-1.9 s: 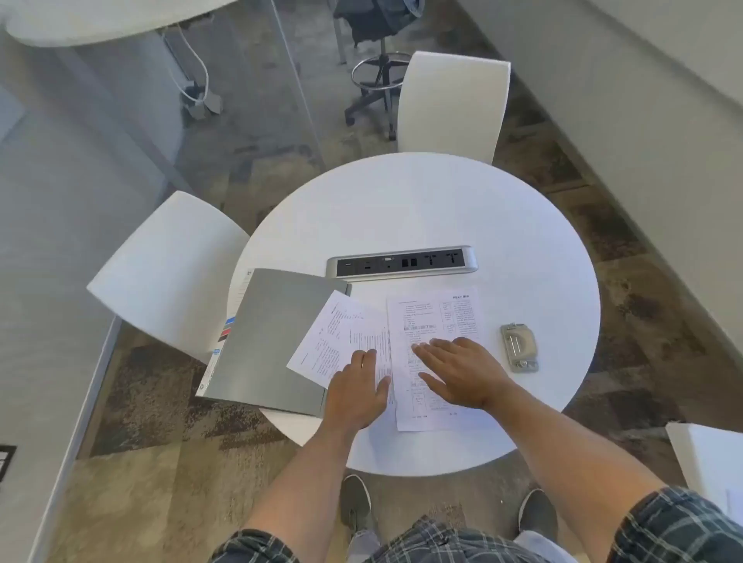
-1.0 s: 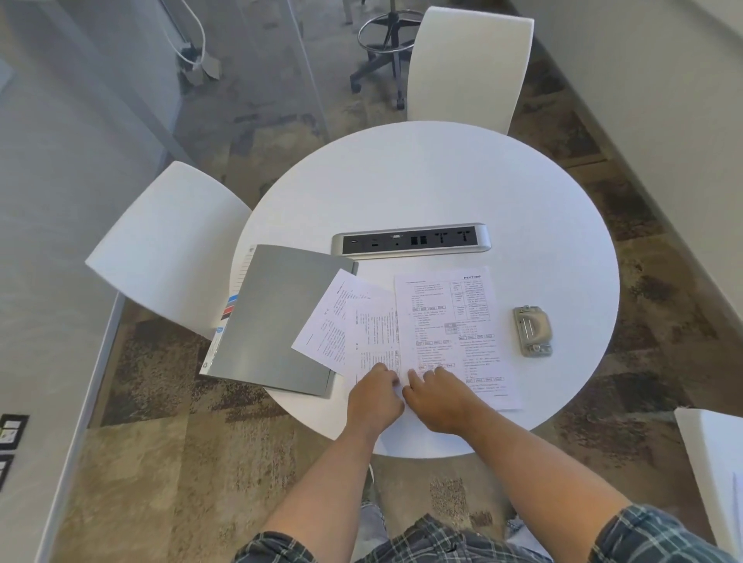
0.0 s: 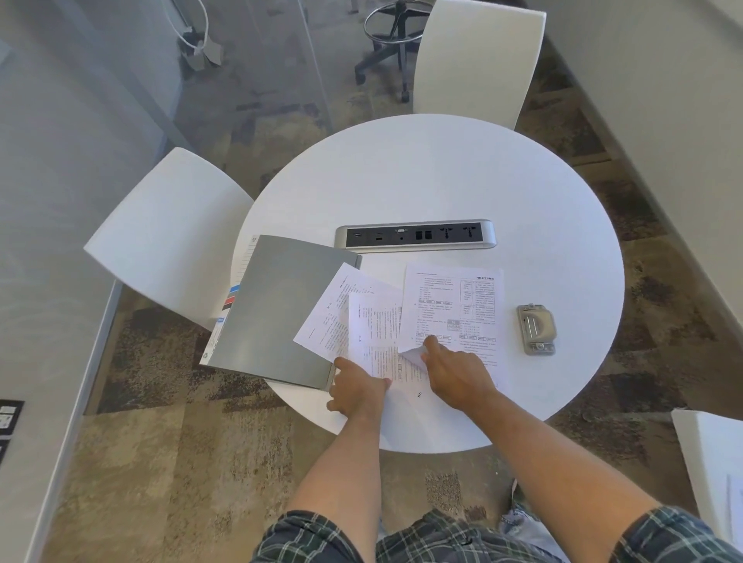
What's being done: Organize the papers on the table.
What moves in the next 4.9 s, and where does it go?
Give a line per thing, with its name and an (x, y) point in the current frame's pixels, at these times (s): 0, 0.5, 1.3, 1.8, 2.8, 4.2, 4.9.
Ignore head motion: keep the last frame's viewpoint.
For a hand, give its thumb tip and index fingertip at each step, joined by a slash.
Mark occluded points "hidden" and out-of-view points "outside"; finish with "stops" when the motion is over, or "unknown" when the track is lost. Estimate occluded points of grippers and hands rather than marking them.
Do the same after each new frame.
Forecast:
printed paper sheet: (455, 324) (449, 309) (431, 301) (385, 316) (398, 308) (425, 297) (446, 349)
printed paper sheet: (389, 346) (389, 342) (384, 325) hidden hidden hidden hidden
printed paper sheet: (331, 316) (331, 316) (331, 316) (331, 316) (331, 316) (331, 316) (352, 335)
left hand: (389, 384)/(347, 371) (353, 347)/(354, 355) (363, 316)/(383, 320) (320, 299)/(352, 303) (355, 317)/(361, 291) (397, 312)/(392, 296) (374, 359)/(361, 363)
right hand: (431, 358)/(433, 349) (433, 323)/(439, 322) (387, 349)/(377, 310) (418, 341)/(389, 349) (453, 297)/(445, 316) (448, 295)/(447, 281) (464, 336)/(463, 325)

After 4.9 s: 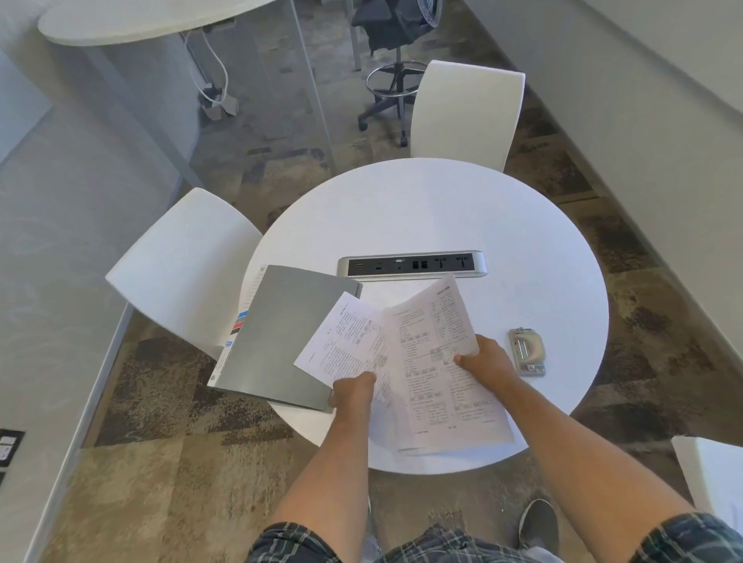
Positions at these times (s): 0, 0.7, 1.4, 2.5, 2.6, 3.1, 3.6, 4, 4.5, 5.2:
printed paper sheet: (441, 369) (453, 362) (450, 375) (472, 364) (472, 362) (474, 303) hidden hidden hidden hidden
printed paper sheet: (352, 351) (354, 360) (384, 422) (368, 314) (365, 305) (416, 324) (428, 315) (437, 322) stops
left hand: (373, 379)/(361, 384) (377, 413)/(373, 391) (368, 397)/(356, 360) (328, 328)/(334, 326) (324, 324)/(328, 317) (381, 331)/(373, 322) (397, 317)/(396, 297) (406, 339)/(396, 313) (404, 329)/(399, 318) (411, 344)/(403, 317)
right hand: (458, 357)/(457, 347) (477, 348)/(479, 346) (481, 359)/(481, 356) (507, 359)/(496, 350) (506, 356)/(494, 347) (456, 332)/(447, 315) (449, 320)/(449, 300) (448, 342)/(451, 315) (447, 335)/(450, 321) (445, 343)/(452, 319)

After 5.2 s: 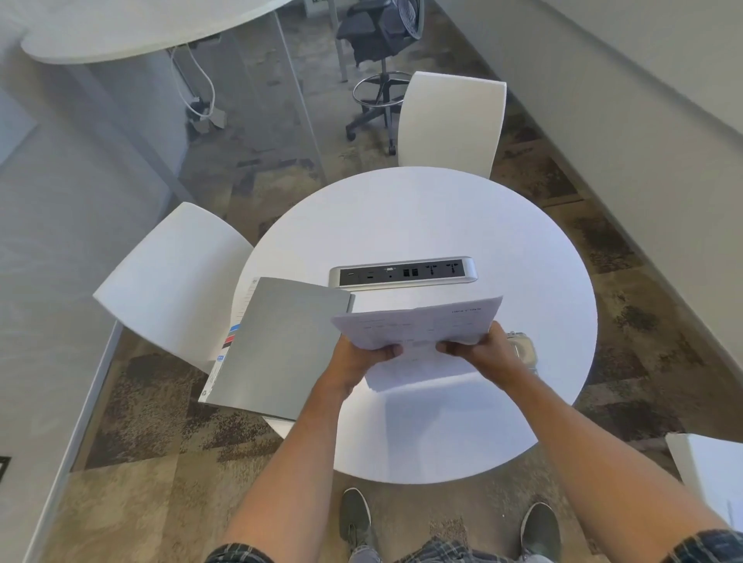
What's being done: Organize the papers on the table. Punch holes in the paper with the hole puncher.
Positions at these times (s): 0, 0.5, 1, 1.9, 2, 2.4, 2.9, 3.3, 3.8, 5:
printed paper sheet: (419, 339) (418, 340) (419, 343) (416, 362) (419, 369) (417, 383) (412, 389) (415, 386) (418, 383) (417, 379)
metal hole puncher: (522, 351) (522, 351) (522, 351) (522, 351) (522, 351) (522, 351) (518, 353) (498, 357) (478, 363) (467, 364)
left hand: (404, 353)/(395, 326) (402, 337)/(395, 327) (398, 342)/(393, 332) (381, 368)/(378, 367) (378, 373)/(376, 375) (371, 390)/(370, 393) (369, 390)/(368, 396) (369, 389)/(371, 393) (373, 388)/(375, 391) (375, 383)/(377, 388)
right hand: (437, 351)/(443, 327) (442, 345)/(446, 335) (449, 339)/(445, 330) (461, 364)/(460, 360) (463, 367)/(462, 364) (478, 374)/(476, 367) (530, 353)/(533, 352) (515, 354)/(513, 353) (489, 359)/(487, 356) (476, 365)/(482, 376)

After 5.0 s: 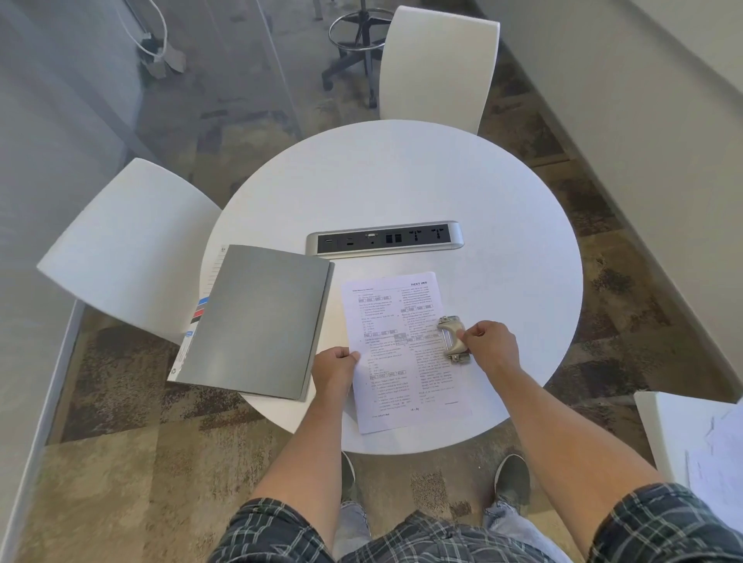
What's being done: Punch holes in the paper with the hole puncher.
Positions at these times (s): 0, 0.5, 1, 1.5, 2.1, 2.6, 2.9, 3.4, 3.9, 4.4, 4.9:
printed paper sheet: (401, 351) (402, 351) (402, 350) (404, 350) (403, 350) (403, 349) (404, 349) (404, 349) (403, 353) (413, 356) (426, 358)
metal hole puncher: (454, 339) (454, 339) (453, 339) (454, 339) (454, 339) (454, 339) (455, 339) (455, 340) (476, 337) (489, 334) (488, 332)
left hand: (356, 356)/(359, 361) (359, 356)/(361, 360) (359, 354)/(362, 358) (358, 354)/(362, 360) (359, 352)/(360, 354) (358, 352)/(360, 355) (358, 353)/(361, 357) (358, 353)/(360, 361) (356, 355)/(358, 363) (365, 355)/(366, 363) (378, 356)/(376, 358)
right hand: (461, 335)/(467, 346) (461, 334)/(470, 348) (460, 338)/(477, 352) (460, 339)/(479, 352) (460, 339)/(479, 351) (459, 339)/(478, 353) (459, 338)/(480, 353) (457, 332)/(481, 346) (479, 328)/(493, 346) (494, 325)/(508, 346) (485, 332)/(492, 340)

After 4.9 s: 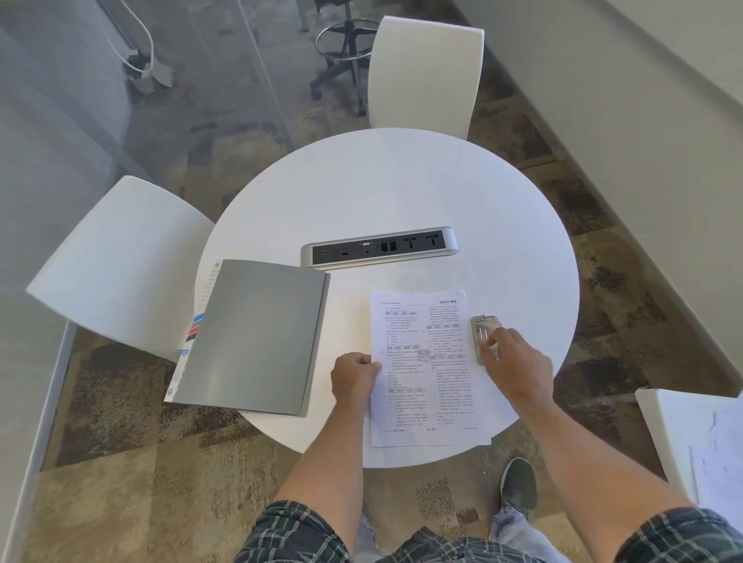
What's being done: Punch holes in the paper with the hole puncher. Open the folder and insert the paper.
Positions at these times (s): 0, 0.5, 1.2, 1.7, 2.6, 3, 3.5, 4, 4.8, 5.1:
gray ring binder folder: (250, 335) (250, 335) (251, 337) (250, 337) (289, 345) (296, 351) (298, 350) (298, 350) (292, 342) (290, 351)
left hand: (378, 367)/(376, 369) (372, 364)/(365, 366) (316, 386)/(299, 342) (308, 390)/(304, 344) (354, 387)/(357, 348) (359, 387)/(357, 353) (355, 407)/(330, 357) (363, 417)/(329, 360) (318, 404)/(323, 355) (280, 421)/(278, 376)
right hand: (484, 338)/(492, 346) (447, 372)/(438, 359) (435, 375)/(429, 358) (441, 378)/(436, 367) (364, 338)/(351, 359) (367, 342)/(354, 360) (371, 350)/(368, 362) (362, 362)/(364, 367) (360, 352)/(370, 345) (360, 380)/(354, 354)

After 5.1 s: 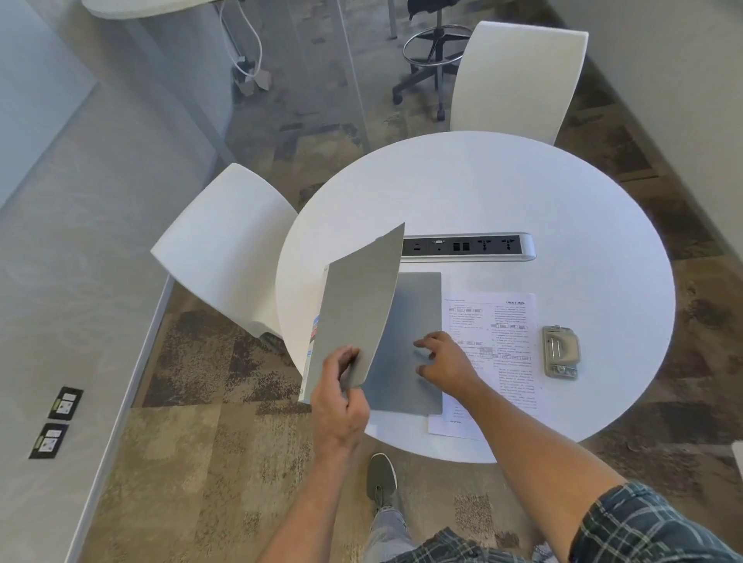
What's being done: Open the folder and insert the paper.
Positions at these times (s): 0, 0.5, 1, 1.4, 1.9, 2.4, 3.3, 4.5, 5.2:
printed paper sheet: (485, 364) (485, 364) (485, 364) (485, 364) (485, 364) (479, 364) (496, 352) (461, 359) (464, 348)
gray ring binder folder: (360, 331) (329, 339) (329, 340) (331, 338) (332, 337) (332, 338) (353, 344) (386, 349) (393, 348)
left hand: (349, 390)/(353, 348) (220, 386)/(224, 399) (294, 381)/(273, 353) (388, 381)/(349, 345) (387, 382)/(347, 342) (386, 384)/(329, 338) (345, 360)/(351, 362) (374, 366)/(384, 366) (387, 363)/(391, 367)
right hand: (421, 370)/(417, 344) (428, 389)/(415, 355) (424, 390)/(417, 359) (478, 367)/(496, 354) (502, 374)/(551, 383) (508, 364)/(521, 364) (536, 347)/(538, 346) (506, 359)/(514, 355) (415, 378)/(407, 346)

